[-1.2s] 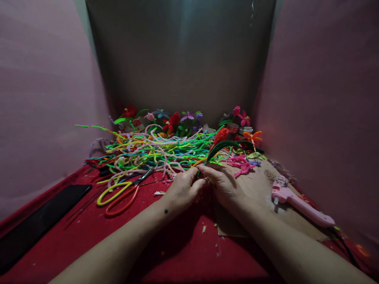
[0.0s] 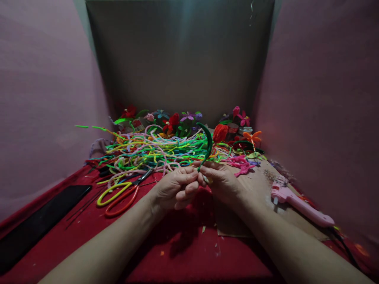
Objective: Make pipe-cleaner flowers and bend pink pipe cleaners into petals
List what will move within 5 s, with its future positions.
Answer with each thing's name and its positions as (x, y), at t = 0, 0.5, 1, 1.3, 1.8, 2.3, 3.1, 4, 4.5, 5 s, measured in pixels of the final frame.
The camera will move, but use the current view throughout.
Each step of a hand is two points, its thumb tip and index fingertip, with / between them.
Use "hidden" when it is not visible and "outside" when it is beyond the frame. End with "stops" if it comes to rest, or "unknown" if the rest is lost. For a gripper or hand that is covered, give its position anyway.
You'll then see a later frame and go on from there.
right hand: (201, 168)/(196, 168) (201, 168)/(200, 170) (200, 168)/(199, 170) (202, 166)/(197, 168) (202, 167)/(200, 168) (199, 169)/(197, 169) (199, 169)/(199, 171) (201, 169)/(204, 171) (201, 170)/(199, 167) (201, 170)/(201, 170)

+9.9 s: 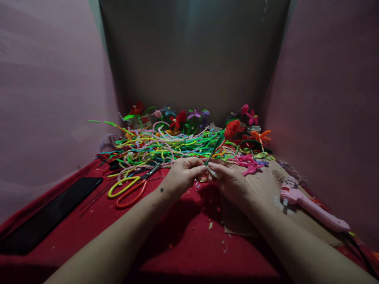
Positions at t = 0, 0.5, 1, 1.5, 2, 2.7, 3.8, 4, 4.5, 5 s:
red pipe-cleaner flower with green leaf: (221, 141) (223, 144) (226, 146) (223, 142) (227, 147) (222, 142) (223, 142) (222, 143) (228, 149) (227, 144)
left hand: (210, 168)/(207, 174) (209, 168)/(208, 175) (203, 167)/(206, 169) (207, 169)/(204, 174) (203, 171)/(205, 171) (210, 168)/(204, 174) (209, 168)/(204, 175) (207, 169)/(204, 174) (201, 170)/(202, 173) (207, 169)/(203, 174)

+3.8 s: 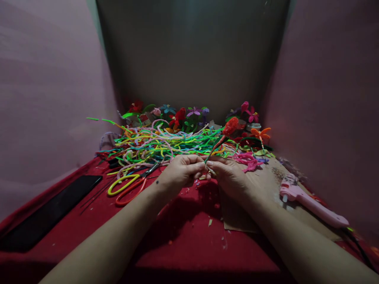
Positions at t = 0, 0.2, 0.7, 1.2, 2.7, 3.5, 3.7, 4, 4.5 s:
red pipe-cleaner flower with green leaf: (222, 139) (221, 140) (227, 146) (227, 141) (227, 145) (227, 141) (229, 145) (231, 147) (227, 140)
left hand: (208, 165)/(204, 172) (206, 167)/(203, 171) (201, 167)/(202, 170) (206, 166)/(203, 171) (203, 169)/(204, 165) (205, 164)/(202, 168) (205, 163)/(204, 170) (199, 167)/(200, 165) (206, 164)/(205, 169)
right hand: (208, 164)/(202, 159) (208, 166)/(204, 162) (206, 166)/(205, 163) (208, 163)/(205, 162) (209, 162)/(205, 160) (208, 164)/(204, 166) (208, 162)/(205, 164) (208, 162)/(205, 165) (206, 162)/(203, 169)

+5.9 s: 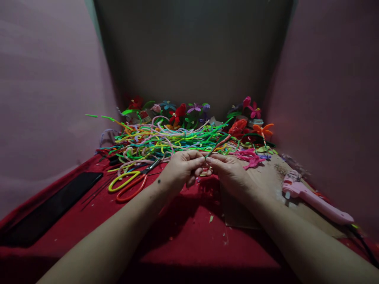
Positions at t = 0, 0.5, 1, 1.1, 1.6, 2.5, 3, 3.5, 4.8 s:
red pipe-cleaner flower with green leaf: (228, 137) (231, 138) (232, 140) (233, 139) (234, 138) (228, 135) (213, 141) (215, 140) (195, 147)
left hand: (207, 159)/(203, 167) (206, 163)/(205, 161) (206, 160)/(209, 164) (207, 160)/(208, 165) (210, 161)/(207, 166) (206, 159)/(202, 167) (210, 162)/(203, 163) (204, 161)/(204, 167) (204, 154)/(206, 157)
right hand: (208, 160)/(203, 163) (209, 158)/(206, 159) (208, 160)/(200, 158) (208, 159)/(200, 158) (209, 158)/(206, 160) (208, 158)/(201, 162) (201, 168)/(198, 176) (199, 170)/(197, 178) (200, 171)/(197, 176)

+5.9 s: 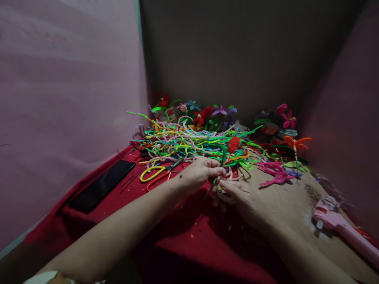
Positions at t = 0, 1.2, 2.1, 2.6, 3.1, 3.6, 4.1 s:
red pipe-cleaner flower with green leaf: (226, 158) (220, 172) stops
scissors with red and yellow handles: (162, 171) (162, 177) (189, 235) (197, 226) (199, 226) (192, 226) (175, 170)
small roll of green floral tape: (221, 189) (227, 198) (231, 199) (232, 200) (233, 200) (236, 197) (233, 199)
left hand: (231, 171)/(224, 178) (149, 186)/(157, 178) (190, 256)/(208, 243) (200, 245)/(212, 236) (212, 243)/(214, 243) (201, 245)/(194, 261) (182, 185)/(182, 179)
right hand: (220, 183)/(216, 199) (221, 192)/(223, 194) (221, 192)/(221, 188) (222, 190)/(222, 187) (224, 192)/(219, 198) (227, 187)/(224, 193) (226, 189)/(221, 193)

